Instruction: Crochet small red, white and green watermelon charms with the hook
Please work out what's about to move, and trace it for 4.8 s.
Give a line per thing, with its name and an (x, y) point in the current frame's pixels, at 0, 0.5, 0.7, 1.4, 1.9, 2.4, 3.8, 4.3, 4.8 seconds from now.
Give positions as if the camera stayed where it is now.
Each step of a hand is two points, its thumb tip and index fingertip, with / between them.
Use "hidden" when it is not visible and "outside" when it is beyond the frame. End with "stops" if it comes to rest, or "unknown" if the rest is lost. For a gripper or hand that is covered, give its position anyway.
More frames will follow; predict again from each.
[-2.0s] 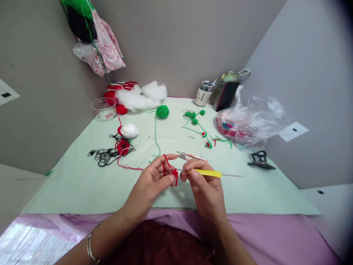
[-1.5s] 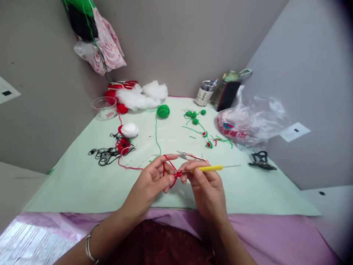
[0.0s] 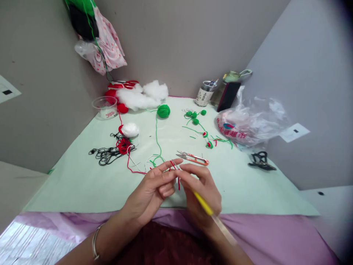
yellow-handled crochet hook: (204, 204) (223, 176) (223, 177) (220, 195) (221, 197) (224, 185) (221, 189) (216, 180) (214, 192)
left hand: (180, 170)/(182, 161) (177, 168)/(178, 165) (177, 168)/(177, 167) (180, 170)/(177, 168) (181, 170)/(178, 169) (183, 173)/(178, 170) (181, 171)/(176, 156) (184, 173)/(182, 164) (183, 171)/(183, 162)
right hand: (185, 179)/(178, 172) (200, 171)/(192, 172) (201, 171)/(192, 172) (193, 181)/(185, 175) (194, 181)/(186, 177) (200, 175)/(191, 174) (192, 180)/(182, 177) (196, 173)/(186, 175) (191, 177)/(182, 172)

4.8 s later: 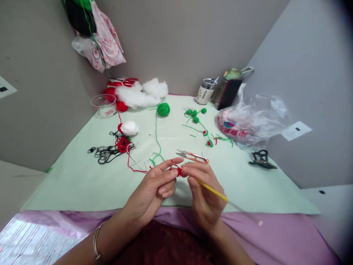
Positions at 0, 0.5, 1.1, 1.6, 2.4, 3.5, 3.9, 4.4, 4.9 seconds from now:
yellow-handled crochet hook: (213, 191) (217, 177) (208, 205) (212, 191) (217, 170) (225, 177) (220, 177) (228, 182) (218, 175)
left hand: (181, 169)/(182, 160) (185, 172)/(184, 160) (183, 170)/(184, 159) (186, 171)/(184, 158) (182, 171)/(184, 159) (182, 170)/(180, 161) (183, 172)/(182, 162) (182, 169)/(184, 161) (186, 174)/(181, 152)
right hand: (190, 176)/(181, 170) (193, 169)/(185, 171) (188, 180)/(180, 174) (186, 176)/(178, 171) (201, 169)/(191, 171) (202, 171)/(192, 173) (197, 171)/(187, 172) (200, 173)/(192, 171) (196, 170)/(188, 170)

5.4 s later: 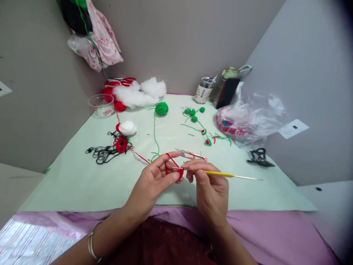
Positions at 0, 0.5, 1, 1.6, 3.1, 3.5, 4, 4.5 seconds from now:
yellow-handled crochet hook: (218, 174) (193, 210) (205, 196) (217, 171) (217, 169) (194, 205) (205, 191) (214, 180)
right hand: (197, 168)/(189, 170) (184, 182)/(175, 176) (183, 177)/(175, 171) (196, 168)/(187, 169) (196, 166)/(186, 167) (184, 179)/(176, 173) (184, 176)/(177, 170) (190, 170)/(184, 167)

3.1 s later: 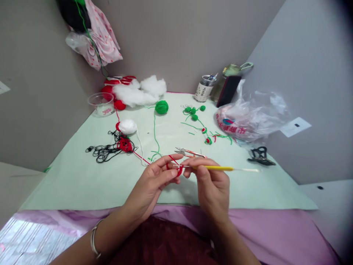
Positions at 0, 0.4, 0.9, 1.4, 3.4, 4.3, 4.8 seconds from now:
yellow-handled crochet hook: (217, 168) (194, 204) (206, 190) (214, 179) (200, 208) (187, 174) (194, 171)
small red crochet piece with its yarn: (179, 172) (178, 169) (179, 175) (181, 171) (155, 161) (165, 160) (166, 167)
left hand: (182, 169)/(183, 156) (180, 167)/(181, 154) (184, 169)/(183, 156) (183, 168)/(184, 158) (161, 153)/(158, 156) (164, 156)/(159, 157) (168, 164)/(166, 165)
right hand: (197, 165)/(186, 166) (184, 178)/(176, 172) (185, 175)/(177, 169) (190, 169)/(184, 166) (180, 178)/(171, 174) (167, 162)/(171, 161) (175, 161)/(176, 159)

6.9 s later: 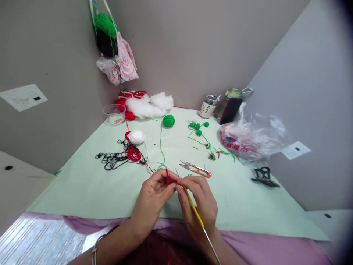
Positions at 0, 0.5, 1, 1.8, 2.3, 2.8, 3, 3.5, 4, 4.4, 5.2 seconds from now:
yellow-handled crochet hook: (195, 211) (195, 203) (215, 195) (215, 203) (212, 201) (208, 199) (211, 200) (222, 197) (218, 183) (221, 178) (232, 194)
small red crochet piece with its yarn: (175, 182) (180, 177) (194, 173) (186, 180) (187, 177) (186, 178) (186, 178) (183, 176) (185, 180) (187, 182) (183, 177)
left hand: (181, 181)/(177, 182) (160, 165)/(161, 162) (122, 158)/(113, 151) (171, 171)/(176, 179) (188, 180)/(189, 162) (187, 176)/(184, 159) (188, 176)/(184, 157) (186, 176)/(186, 161) (191, 183)/(192, 167) (188, 180)/(193, 171) (187, 176)/(189, 166)
right hand: (181, 185)/(175, 182) (189, 179)/(179, 177) (201, 174)/(195, 178) (189, 181)/(185, 183) (195, 179)/(191, 170) (189, 182)/(189, 178) (189, 182)/(190, 180) (200, 181)/(192, 179) (197, 178)/(190, 178) (206, 176)/(197, 181) (205, 185)/(195, 184)

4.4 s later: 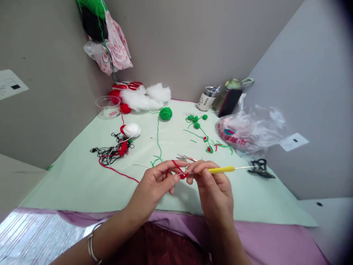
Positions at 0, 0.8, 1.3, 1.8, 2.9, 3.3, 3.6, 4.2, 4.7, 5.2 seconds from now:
yellow-handled crochet hook: (218, 170) (229, 186) (223, 181) (228, 180) (228, 181) (229, 183) (230, 183) (215, 206) (225, 202) (221, 184)
left hand: (184, 173)/(189, 164) (183, 169)/(185, 159) (186, 174)/(189, 167) (187, 176)/(189, 166) (188, 177)/(188, 158) (185, 171)/(187, 158) (188, 177)/(186, 156) (189, 176)/(183, 155) (186, 173)/(185, 157) (189, 176)/(189, 162)
right hand: (203, 168)/(193, 174) (201, 177)/(191, 177) (199, 174)/(191, 177) (204, 175)/(195, 178) (205, 175)/(196, 176) (206, 177)/(195, 180) (205, 176)/(195, 180) (190, 179)/(185, 173) (194, 185)/(184, 180) (199, 177)/(190, 178)

